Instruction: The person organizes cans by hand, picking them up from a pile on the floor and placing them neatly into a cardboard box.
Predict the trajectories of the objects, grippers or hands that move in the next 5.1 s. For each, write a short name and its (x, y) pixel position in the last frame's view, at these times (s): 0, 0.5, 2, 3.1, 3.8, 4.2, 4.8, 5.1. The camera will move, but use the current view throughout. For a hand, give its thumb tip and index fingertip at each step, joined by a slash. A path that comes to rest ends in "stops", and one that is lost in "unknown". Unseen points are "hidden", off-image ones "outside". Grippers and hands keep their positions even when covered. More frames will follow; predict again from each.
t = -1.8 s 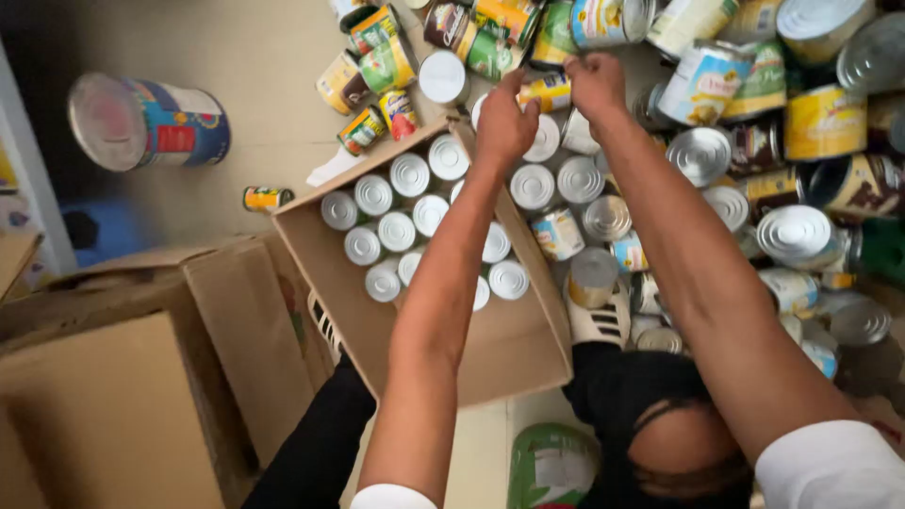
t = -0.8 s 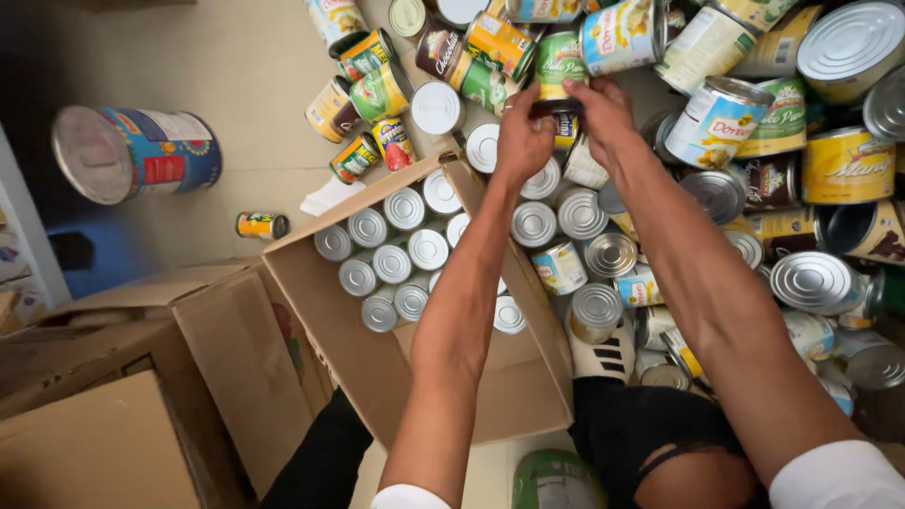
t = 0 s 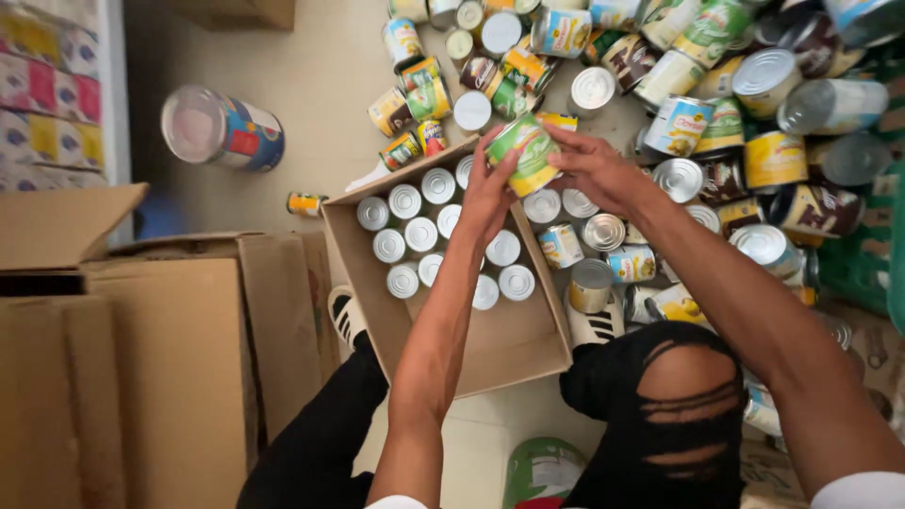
green and yellow labelled can: (525, 154) (482, 259) (418, 374) (438, 314) (451, 308) stops
left hand: (512, 155)/(504, 130) (465, 265)/(479, 233) (397, 375)/(397, 336) (429, 316)/(420, 301) (442, 311)/(434, 300) stops
right hand: (551, 160)/(537, 129) (502, 282)/(493, 223) (430, 377)/(423, 337) (464, 310)/(456, 296) (473, 312)/(462, 299) stops

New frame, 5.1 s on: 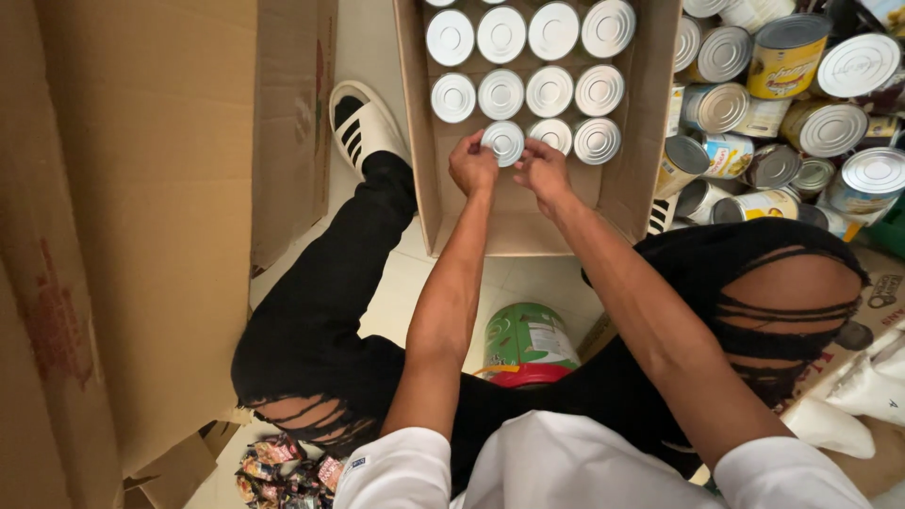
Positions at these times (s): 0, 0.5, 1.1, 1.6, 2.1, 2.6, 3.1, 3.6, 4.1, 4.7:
green and yellow labelled can: outside outside outside outside outside (898, 8) (902, 3) outside outside (721, 105)
left hand: (485, 146)/(481, 132) (499, 146)/(475, 131) (640, 120)/(631, 103) (791, 84)/(800, 34) outside (886, 25)/outside (879, 29)/outside (862, 24)/outside outside (696, 99)/(713, 34)
right hand: (525, 165)/(521, 141) (522, 157)/(525, 132) (641, 106)/(641, 100) outside outside outside (881, 14)/outside outside outside (733, 209)/(813, 48)

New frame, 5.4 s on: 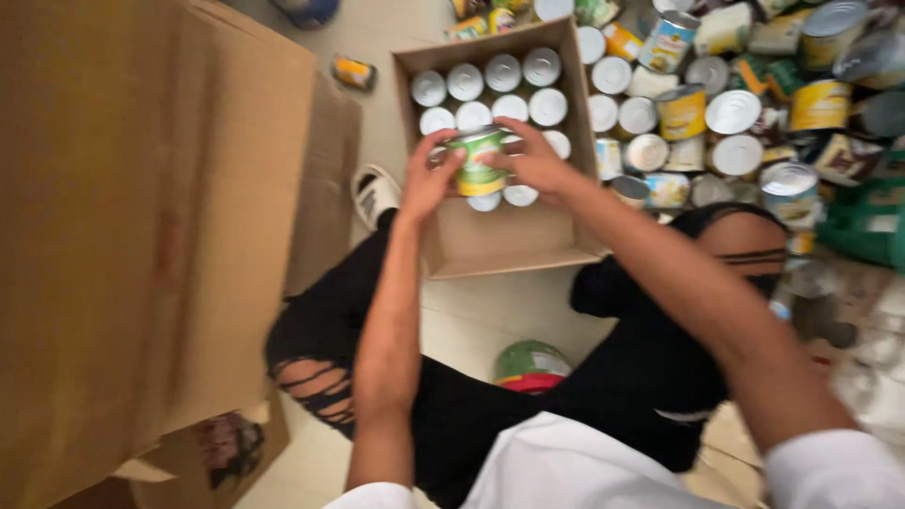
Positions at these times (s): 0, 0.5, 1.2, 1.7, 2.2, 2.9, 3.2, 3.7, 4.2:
green and yellow labelled can: (478, 161) (459, 192) (455, 196) stops
left hand: (460, 153)/(457, 131) (468, 206)/(442, 169) (452, 213)/(432, 177) (451, 217)/(430, 188) (451, 217)/(431, 190) (455, 216)/(430, 192) (447, 206)/(432, 181) (401, 207)/(393, 180) (383, 240)/(366, 209)
right hand: (485, 163)/(496, 120) (469, 202)/(460, 181) (468, 212)/(456, 189) (470, 216)/(468, 196) (469, 223)/(464, 206) (467, 224)/(458, 204) (470, 217)/(463, 201) (535, 219)/(533, 196) (685, 162)/(693, 132)

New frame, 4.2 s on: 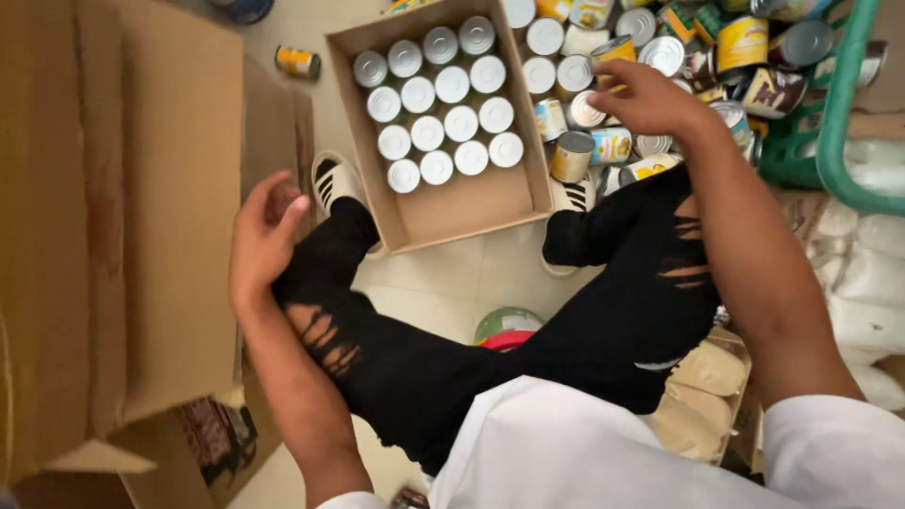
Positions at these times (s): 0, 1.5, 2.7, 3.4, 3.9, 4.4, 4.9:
green and yellow labelled can: hidden outside outside (485, 70) (483, 160) (513, 187) (515, 186)
left hand: (308, 208)/(291, 181) outside outside (482, 53)/(464, 34) (485, 150)/(467, 131) (522, 197)/(504, 165) (521, 195)/(501, 161)
right hand: (591, 101)/(598, 73) outside outside (508, 49)/(489, 68) (507, 158)/(494, 171) (533, 185)/(518, 188) (533, 189)/(515, 191)

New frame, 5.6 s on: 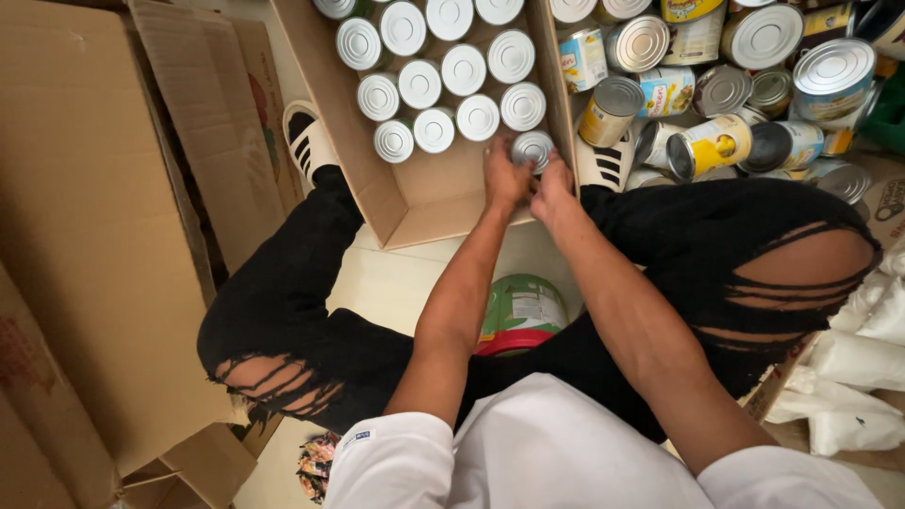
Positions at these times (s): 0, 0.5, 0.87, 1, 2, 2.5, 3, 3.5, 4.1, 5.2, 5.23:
green and yellow labelled can: outside outside outside outside outside outside outside outside (433, 74) (489, 162) (489, 161)
left hand: (533, 160)/(511, 135) (510, 153)/(508, 144) (511, 155)/(506, 146) (511, 154)/(501, 144) outside outside outside outside (411, 38)/(393, 37) (498, 187)/(472, 146) (499, 186)/(472, 145)
right hand: (552, 150)/(539, 149) (554, 149)/(540, 150) (547, 148)/(536, 151) (534, 147)/(528, 149) outside outside outside outside (463, 38)/(445, 60) (508, 154)/(504, 157) (508, 154)/(502, 156)

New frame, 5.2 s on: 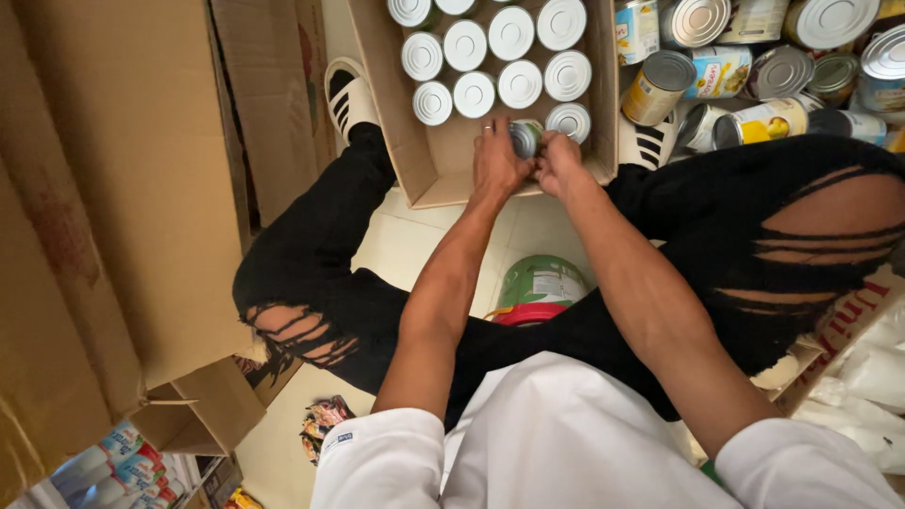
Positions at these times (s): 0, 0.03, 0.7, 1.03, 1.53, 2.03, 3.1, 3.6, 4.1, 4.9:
left hand: (532, 164)/(510, 119) (532, 163)/(509, 118) (531, 152)/(511, 107) (529, 147)/(512, 110) (532, 139)/(509, 108) (524, 133)/(498, 114) (501, 148)/(491, 147) (507, 147)/(496, 142) (479, 65)/(471, 67) outside
right hand: (544, 134)/(540, 137) (544, 134)/(538, 137) (539, 148)/(538, 141) (542, 150)/(542, 140) (536, 143)/(534, 143) (528, 131)/(523, 132) (420, 231)/(403, 229) unknown

